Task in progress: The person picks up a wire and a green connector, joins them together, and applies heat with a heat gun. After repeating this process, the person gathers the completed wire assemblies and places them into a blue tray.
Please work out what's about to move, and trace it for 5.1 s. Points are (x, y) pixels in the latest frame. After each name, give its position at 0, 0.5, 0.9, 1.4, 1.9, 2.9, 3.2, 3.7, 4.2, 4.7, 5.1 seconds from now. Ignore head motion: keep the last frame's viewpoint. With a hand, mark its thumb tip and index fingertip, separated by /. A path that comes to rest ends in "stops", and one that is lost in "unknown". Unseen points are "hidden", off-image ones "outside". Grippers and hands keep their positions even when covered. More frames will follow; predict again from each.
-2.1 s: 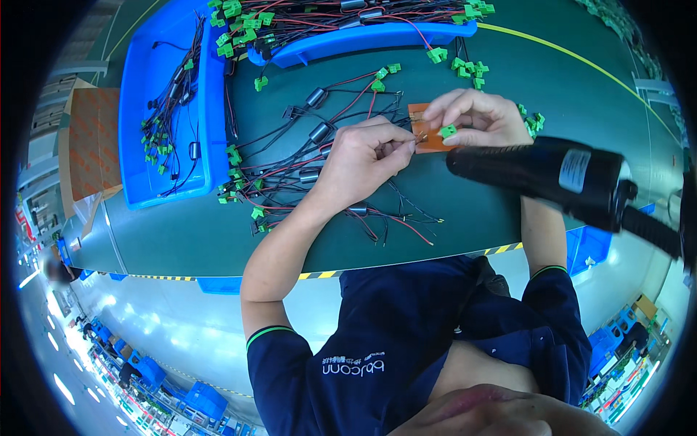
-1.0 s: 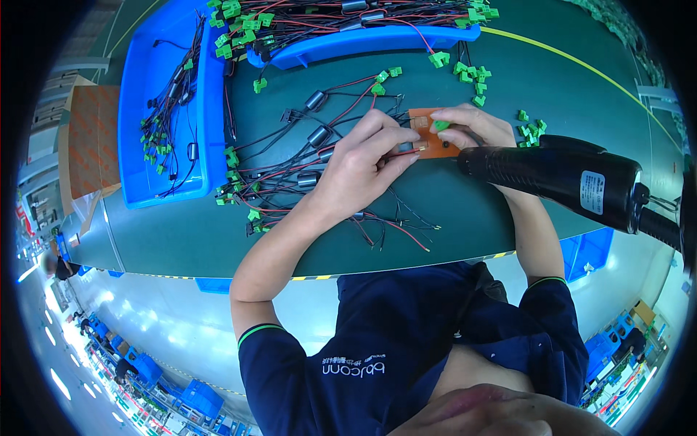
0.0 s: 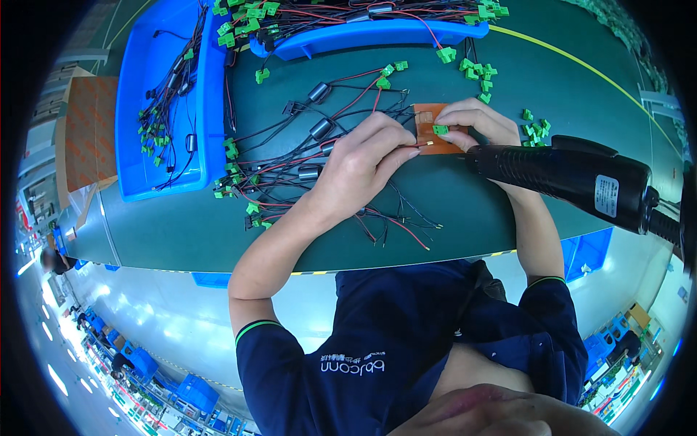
black electric screwdriver: (564, 180) (564, 180) (564, 180) (564, 180) (564, 180) (536, 133) (530, 133) (525, 137) (540, 141) (529, 121) (512, 114)
green connector: (440, 130) (436, 134) (436, 134) (431, 136) (426, 139) stops
left hand: (411, 151)/(411, 141) (410, 148)/(409, 142) (410, 148)/(409, 140) (409, 147)/(406, 141) (408, 144)/(407, 139) (412, 140)/(407, 138) (412, 139)/(406, 138) (413, 137)/(407, 136) (413, 138)/(407, 138) (411, 139)/(408, 136) (406, 144)/(401, 142)
right hand: (442, 138)/(441, 121) (441, 140)/(438, 126) (439, 141)/(438, 126) (436, 142)/(435, 127) (432, 147)/(430, 134) (503, 109)/(513, 81) (496, 109)/(511, 82) (481, 110)/(504, 95) (519, 116)/(540, 87) (460, 99)/(488, 83) (438, 119)/(470, 90)

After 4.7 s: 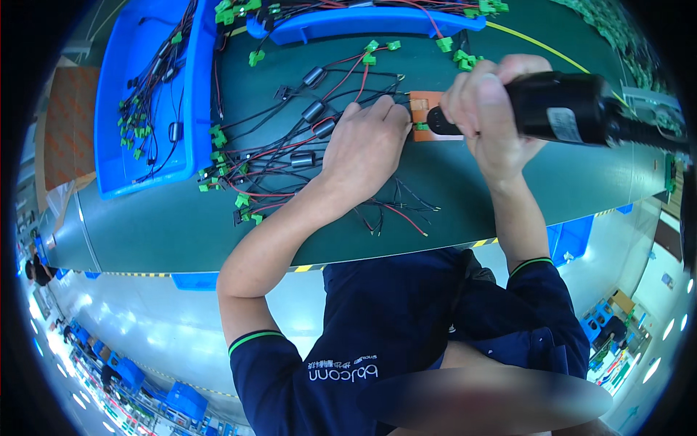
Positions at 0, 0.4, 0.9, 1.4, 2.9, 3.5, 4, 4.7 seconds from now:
black electric screwdriver: (528, 109) (510, 101) (573, 183) stops
green connector: (420, 126) (420, 126) (404, 84) (425, 147) stops
red and black wire harness: (325, 129) (319, 133) (325, 126) (347, 159) hidden hidden hidden hidden
red and black wire harness: hidden hidden hidden hidden (317, 169) (307, 179) (305, 179) hidden
left hand: (404, 128)/(401, 124) (400, 133)/(394, 131) (382, 107)/(383, 90) (397, 215)/(408, 204) (409, 132)/(403, 133) (406, 135)/(404, 139) (406, 139)/(402, 139) unknown
right hand: (467, 85)/(493, 71) (447, 103)/(478, 77) (513, 104)/(519, 96) (534, 66)/(526, 63) (435, 126)/(428, 106) (432, 123)/(420, 103) (430, 126)/(424, 107) (430, 126)/(427, 109)

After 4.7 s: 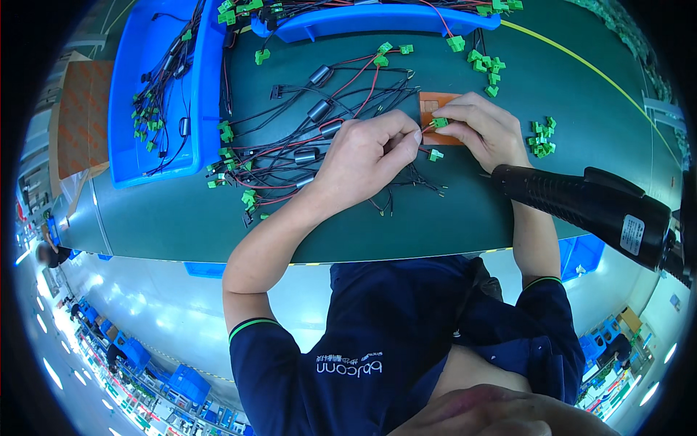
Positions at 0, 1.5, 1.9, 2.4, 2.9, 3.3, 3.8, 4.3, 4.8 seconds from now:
black electric screwdriver: (586, 205) (588, 171) (558, 134) (543, 126) (541, 121) (545, 114) (528, 103) (587, 216) (587, 216)
green connector: (440, 122) (426, 128) (426, 128) (426, 128) (426, 128) (426, 128) (426, 128) (406, 98) (455, 158)
red and black wire harness: hidden (320, 158) (326, 155) (331, 155) (331, 157) (329, 156) (319, 154) (313, 146) (347, 149)
right hand: (441, 129)/(438, 111) (565, 172)/(597, 101) (512, 105)/(537, 77) (485, 102)/(519, 79) (479, 101)/(515, 68) (489, 93)/(519, 60) (426, 100)/(468, 71) (543, 113)/(546, 94) (547, 102)/(546, 89)

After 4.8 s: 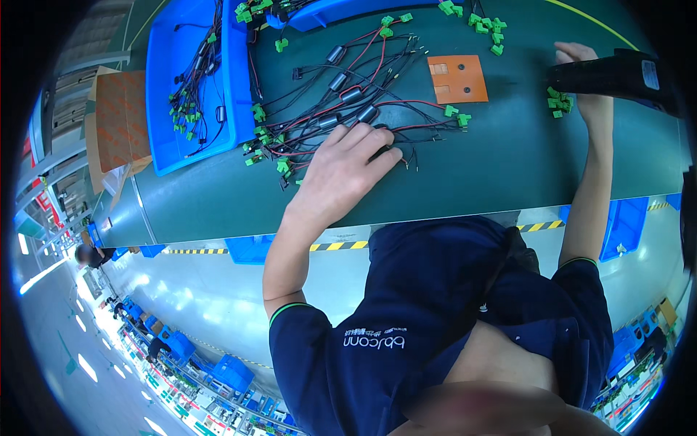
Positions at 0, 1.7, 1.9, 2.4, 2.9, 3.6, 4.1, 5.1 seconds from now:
green connector: hidden (427, 125) (451, 95) (471, 94) (474, 68) (462, 67) (463, 77) (453, 79)
red and black wire harness: hidden (357, 116) (371, 108) (386, 102) (373, 109) (369, 115) (363, 116) (363, 117)
left hand: (377, 167)/(392, 154) (368, 117)/(365, 115) (374, 123)/(370, 101) (412, 99)/(416, 75) (432, 94)/(430, 92) (431, 97)/(428, 97) stops
right hand: (556, 57)/(553, 44) (409, 145)/(409, 134) (423, 108)/(431, 109) (444, 98)/(455, 99) (465, 76)/(452, 63) (461, 82)/(446, 59) stops

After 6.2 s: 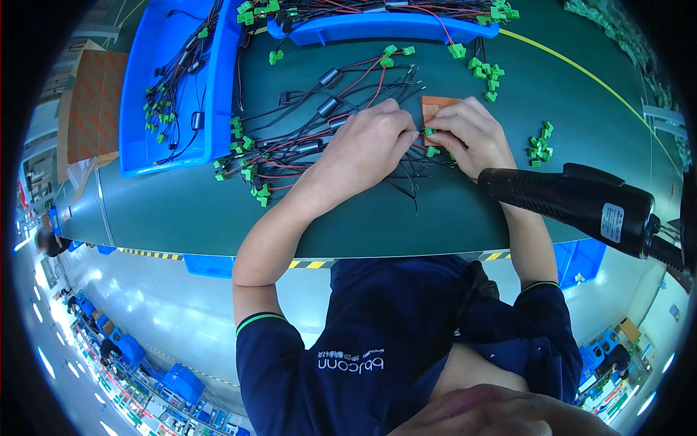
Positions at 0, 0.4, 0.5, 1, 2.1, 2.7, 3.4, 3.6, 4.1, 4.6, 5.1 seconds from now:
black electric screwdriver: (572, 201) (572, 201) (572, 201) (567, 143) (520, 122) (530, 124) (526, 106) (533, 106) (595, 140) (586, 153) (586, 153)
green connector: (429, 131) (429, 131) (429, 131) (429, 131) (429, 131) (429, 131) (429, 131) (429, 131) (423, 201) (426, 188) (426, 188)
red and black wire harness: (343, 153) (342, 152) (343, 152) (346, 153) (350, 154) (350, 154) (342, 154) (334, 152) (332, 183) (348, 169) (348, 169)
left hand: (412, 135)/(408, 131) (415, 131)/(411, 127) (413, 131)/(409, 127) (414, 129)/(410, 128) (414, 126)/(410, 127) (414, 127)/(411, 128) (412, 131)/(409, 129) (412, 133)/(409, 131) (414, 191)/(412, 182) (346, 80)/(348, 63) (358, 81)/(351, 74)
right hand: (433, 141)/(433, 126) (448, 133)/(446, 118) (487, 122)/(493, 80) (537, 122)/(576, 72) (495, 106)/(508, 85) (523, 107)/(533, 66) (468, 90)/(485, 74) (453, 92)/(472, 78) (620, 159)/(582, 99) (553, 97)/(544, 102) (556, 96)/(544, 106)

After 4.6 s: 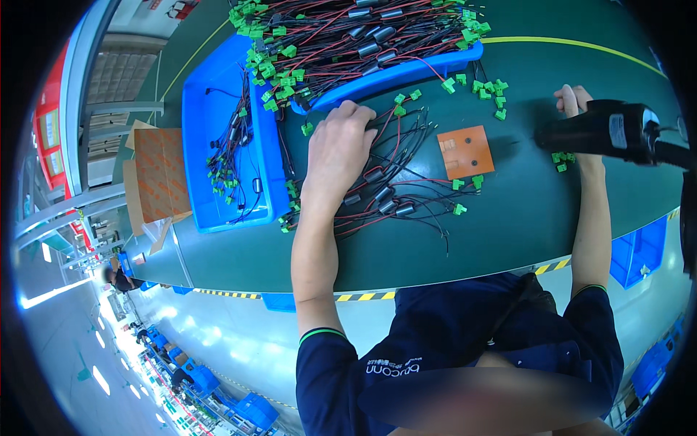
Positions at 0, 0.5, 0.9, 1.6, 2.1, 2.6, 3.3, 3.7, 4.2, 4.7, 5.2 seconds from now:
left hand: (370, 130)/(368, 114) (381, 129)/(373, 123) (400, 139)/(390, 134) (396, 129)/(395, 131) (392, 127)/(392, 129) (385, 127)/(378, 121) (368, 211)/(363, 203) (372, 181)/(374, 170) (364, 188)/(371, 175) (382, 152)/(377, 144) (338, 124)/(340, 125)
right hand: (563, 87)/(558, 95) (563, 86)/(557, 100) (563, 86)/(557, 100) (556, 90)/(554, 104) (560, 91)/(549, 107) (551, 89)/(549, 100) (569, 87)/(563, 86) (522, 103)/(510, 85) (421, 144)/(421, 133) (421, 145)/(422, 137) (493, 107)/(494, 99)

